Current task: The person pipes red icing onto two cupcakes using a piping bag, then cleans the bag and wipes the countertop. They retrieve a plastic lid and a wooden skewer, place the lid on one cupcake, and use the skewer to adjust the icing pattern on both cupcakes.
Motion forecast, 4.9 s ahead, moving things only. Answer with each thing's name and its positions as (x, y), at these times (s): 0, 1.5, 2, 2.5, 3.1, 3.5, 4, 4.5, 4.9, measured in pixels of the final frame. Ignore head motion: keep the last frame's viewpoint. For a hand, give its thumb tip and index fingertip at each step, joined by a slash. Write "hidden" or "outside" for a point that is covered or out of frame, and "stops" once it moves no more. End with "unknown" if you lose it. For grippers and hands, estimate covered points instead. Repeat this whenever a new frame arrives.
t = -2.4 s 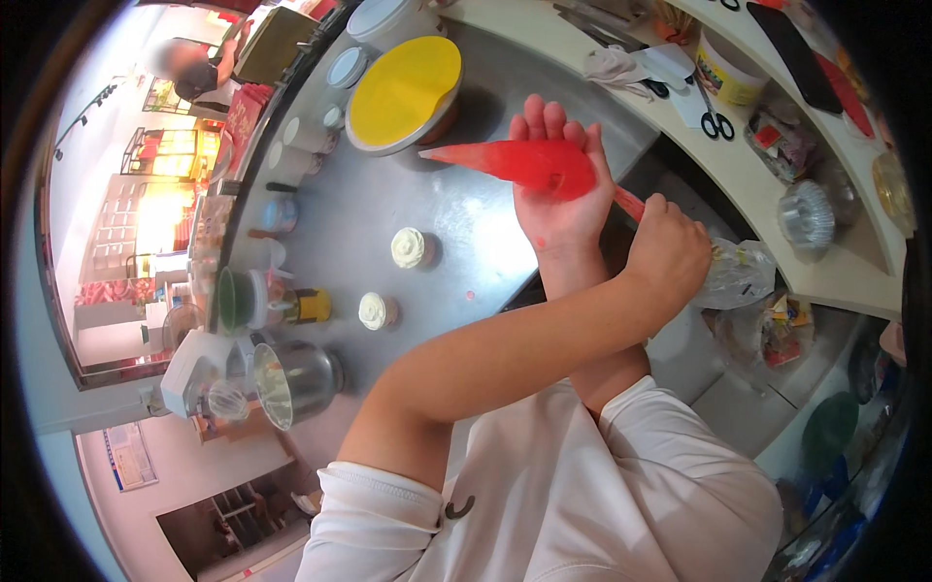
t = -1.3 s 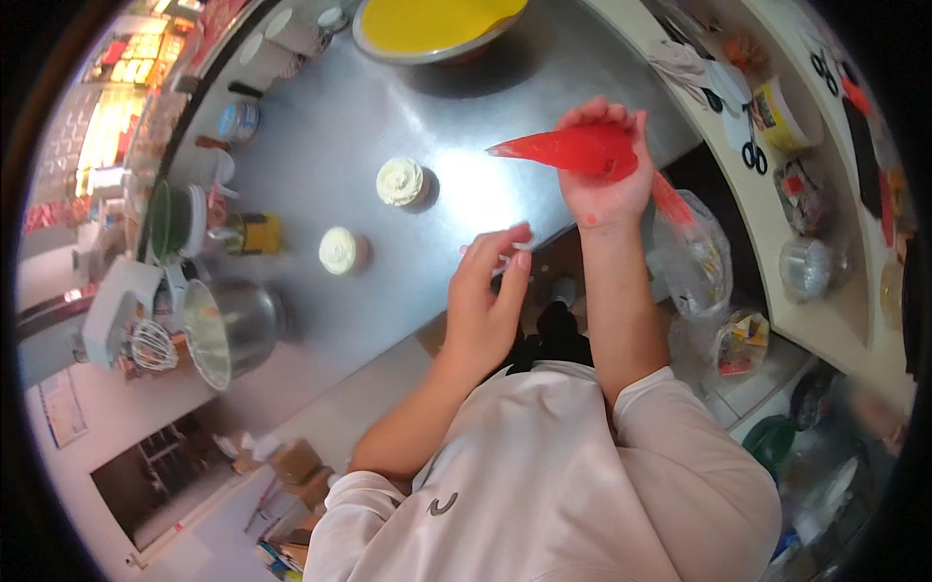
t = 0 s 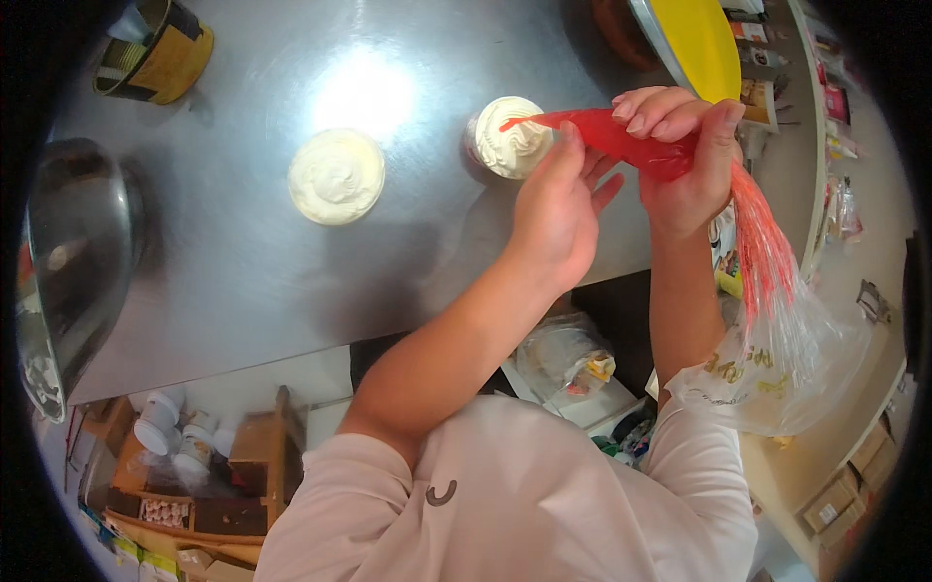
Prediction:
piping bag with red icing: (638, 143) (652, 157) (647, 177) (663, 196) (400, 191) (421, 126) (457, 207) (435, 146) (410, 151)
left hand: (564, 126)/(597, 118) (581, 133)/(625, 130) (595, 162)/(617, 163) (632, 216)/(632, 187) (320, 216)/(388, 163) (357, 145)/(416, 110) (386, 214)/(448, 171) (364, 167)/(427, 125) (337, 176)/(410, 129)
right hand: (746, 119)/(666, 139) (754, 130)/(683, 154) (735, 170)/(691, 175) (728, 192)/(705, 203) (542, 67)/(434, 175) outside/(452, 98) (569, 87)/(487, 197) outside/(470, 118) outside/(451, 122)

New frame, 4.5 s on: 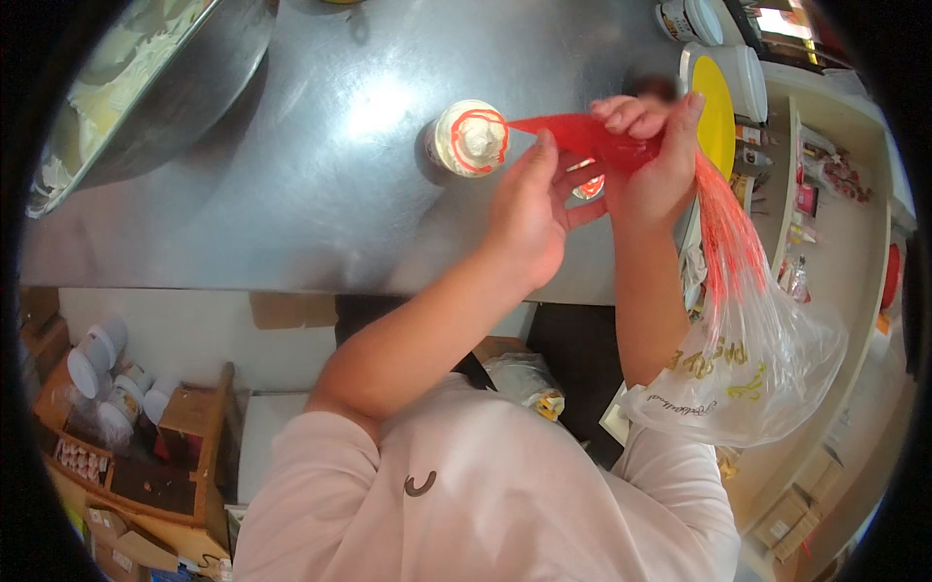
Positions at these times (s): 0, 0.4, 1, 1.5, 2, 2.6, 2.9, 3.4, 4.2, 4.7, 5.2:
piping bag with red icing: (604, 143) (597, 137) (594, 161) (581, 171) (583, 172) (575, 176) (607, 202) (741, 368) (695, 422) (687, 419) (684, 414)
left hand: (540, 133)/(579, 130) (531, 128)/(573, 127) (535, 152)/(564, 151) (540, 185)/(551, 179) (527, 216)/(536, 207) (489, 232)/(500, 227) (501, 235)/(509, 211) (761, 365)/(793, 370) (723, 410)/(729, 415) (720, 405)/(722, 412) (710, 403)/(713, 407)
right hand: (702, 105)/(644, 137) (700, 98)/(641, 134) (686, 130)/(632, 155) (659, 166)/(630, 171) (659, 161)/(618, 164) (641, 170)/(615, 171) (657, 202)/(651, 210) (740, 335)/(731, 355) (688, 413)/(687, 419) (679, 414)/(679, 417) (678, 412)/(676, 413)

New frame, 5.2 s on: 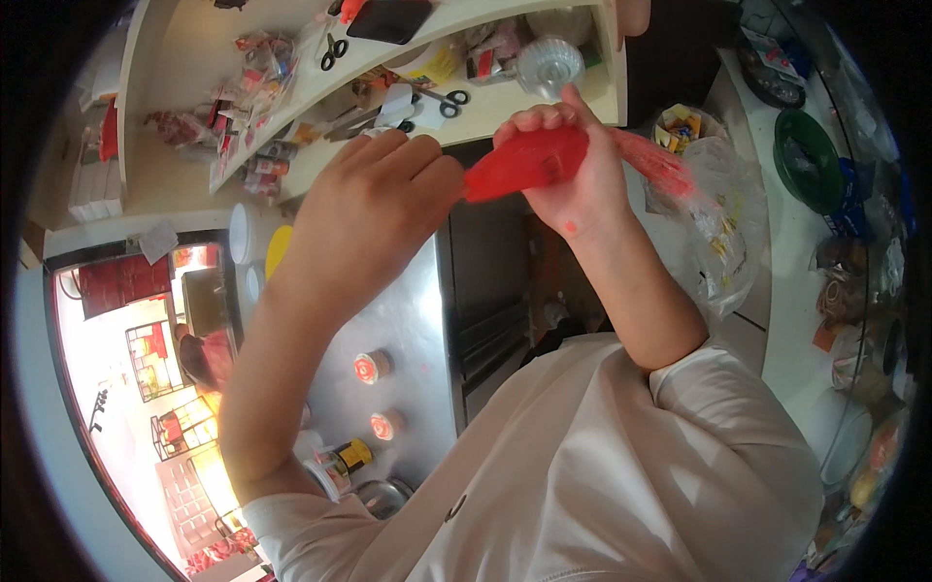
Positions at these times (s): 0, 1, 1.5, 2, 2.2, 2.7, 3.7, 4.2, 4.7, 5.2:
piping bag with red icing: (536, 160) (574, 146) (612, 161) (641, 228) (635, 246) (680, 227) (738, 127) (745, 129) (767, 157) (778, 190)
white cleaning cloth: (395, 138) (395, 138) (395, 138) (395, 138) (395, 138) (395, 138) (395, 138) (395, 138) (375, 139) (362, 144)
left hand: (436, 196)/(432, 188) (505, 168)/(491, 154) (562, 162)/(556, 142) (584, 223)/(587, 214) (587, 228)/(590, 224) (645, 201)/(647, 196) (726, 105)/(713, 99) (726, 174)/(727, 162) (399, 153)/(377, 155) (363, 156)/(364, 170)
right hand: (578, 90)/(571, 123) (600, 73)/(605, 110) (638, 94)/(630, 125) (694, 163)/(659, 182) (678, 186)/(642, 210) (714, 179)/(680, 182) (749, 111)/(727, 101) (755, 119)/(740, 105) (776, 150)/(764, 134) (786, 186)/(777, 166)

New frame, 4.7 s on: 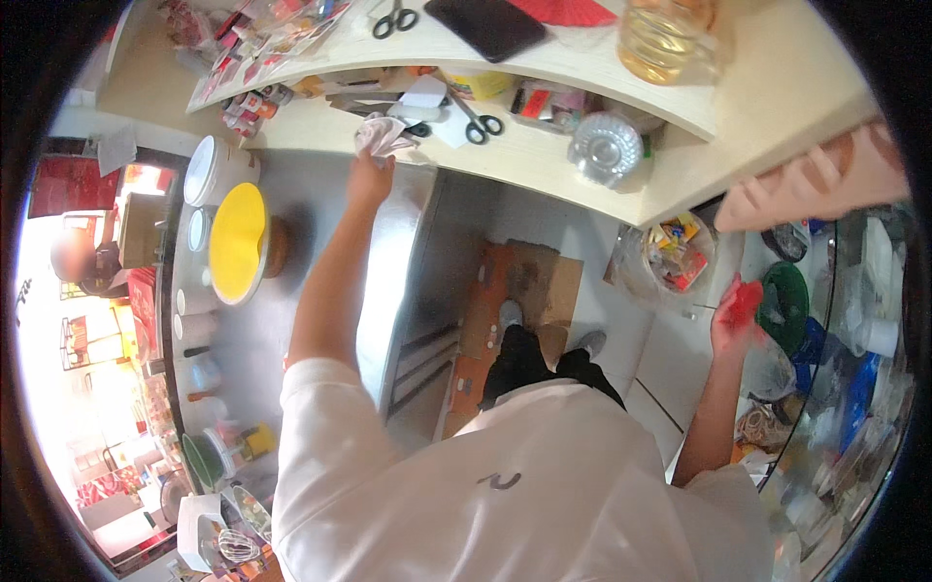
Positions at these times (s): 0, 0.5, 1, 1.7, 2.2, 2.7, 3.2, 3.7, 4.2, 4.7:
piping bag with red icing: (743, 303) (739, 335) (745, 294) (774, 340) (769, 331) (785, 342) (786, 347) (786, 354) stops
white cleaning cloth: (382, 138) (366, 136) (715, 314) (780, 343) (779, 339) (773, 330) (792, 364) (790, 366) (768, 329) (791, 372)
left hand: (397, 157)/(372, 148) (357, 142)/(351, 156) (686, 348)/(696, 330) (739, 360)/(752, 339) (758, 353)/(756, 330) (733, 364)/(745, 280) (744, 380)/(766, 362) (752, 389)/(759, 364) (749, 327)/(744, 298) (786, 342)/(796, 335)
right hand: (754, 301)/(751, 284) (748, 334)/(749, 316) (764, 289)/(756, 271) (799, 329)/(788, 315) (791, 325)/(784, 311) (806, 333)/(806, 321) (807, 331)/(800, 315) (807, 337)/(801, 323) stops

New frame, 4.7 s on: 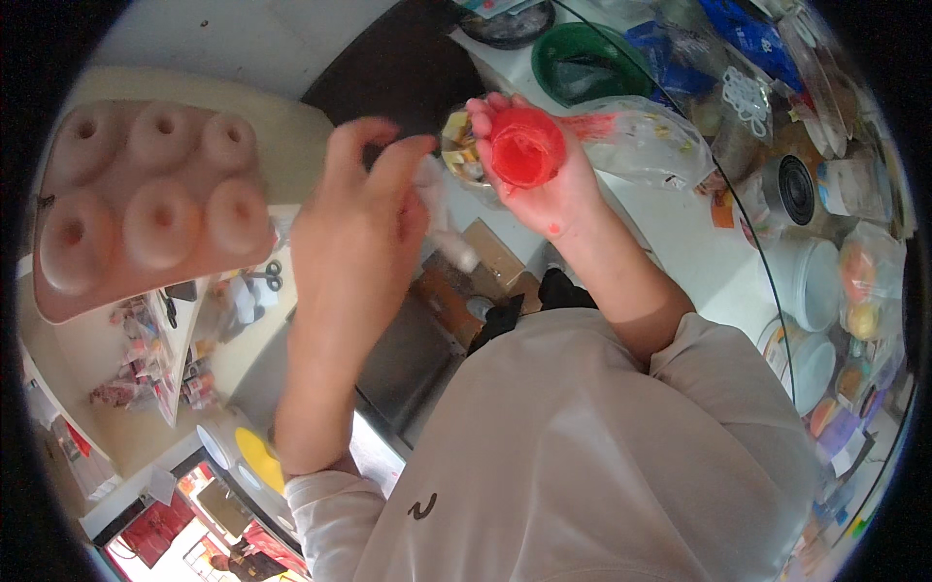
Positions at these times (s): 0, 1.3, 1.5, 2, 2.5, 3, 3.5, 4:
white cleaning cloth: (437, 211) (491, 205) (485, 206) (497, 207) (532, 229) (532, 237) (538, 212) (509, 192)
left hand: (422, 188)/(421, 167) (474, 150)/(474, 133) (464, 151)/(463, 135) (484, 163)/(482, 140) (511, 177)/(511, 146) (508, 184)/(509, 158) (513, 152)/(517, 119) (492, 131)/(489, 114)

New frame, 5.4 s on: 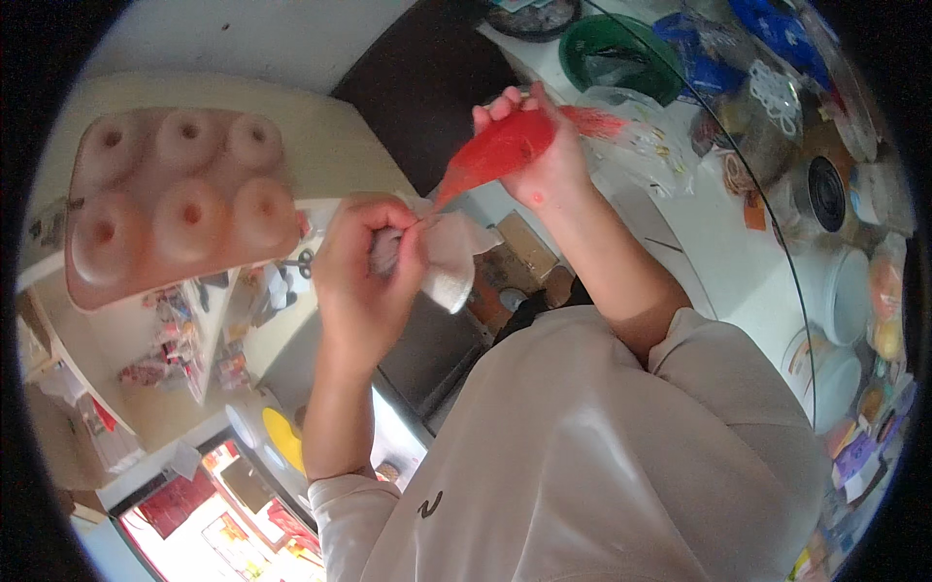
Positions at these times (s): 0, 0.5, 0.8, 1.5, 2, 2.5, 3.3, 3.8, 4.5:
piping bag with red icing: (507, 147) (470, 178) (507, 163) (456, 192) (478, 177) (490, 175) (473, 186) stops
white cleaning cloth: (441, 259) (466, 271) (349, 336) (308, 348) stops
left hand: (417, 232)/(401, 226) (410, 269)/(389, 263) (293, 355)/(284, 355) (400, 258)/(386, 239) (412, 215)/(406, 210) (433, 213)/(419, 211) (428, 209)/(416, 203) (437, 211)/(419, 214) (446, 218)/(443, 205)
right hand: (546, 84)/(536, 110) (502, 112)/(497, 126) (508, 120)/(508, 126) (497, 118)/(494, 144) (521, 101)/(517, 136) (531, 95)/(528, 133) (506, 106)/(504, 148) (497, 119)/(492, 151) (502, 123)/(494, 148)

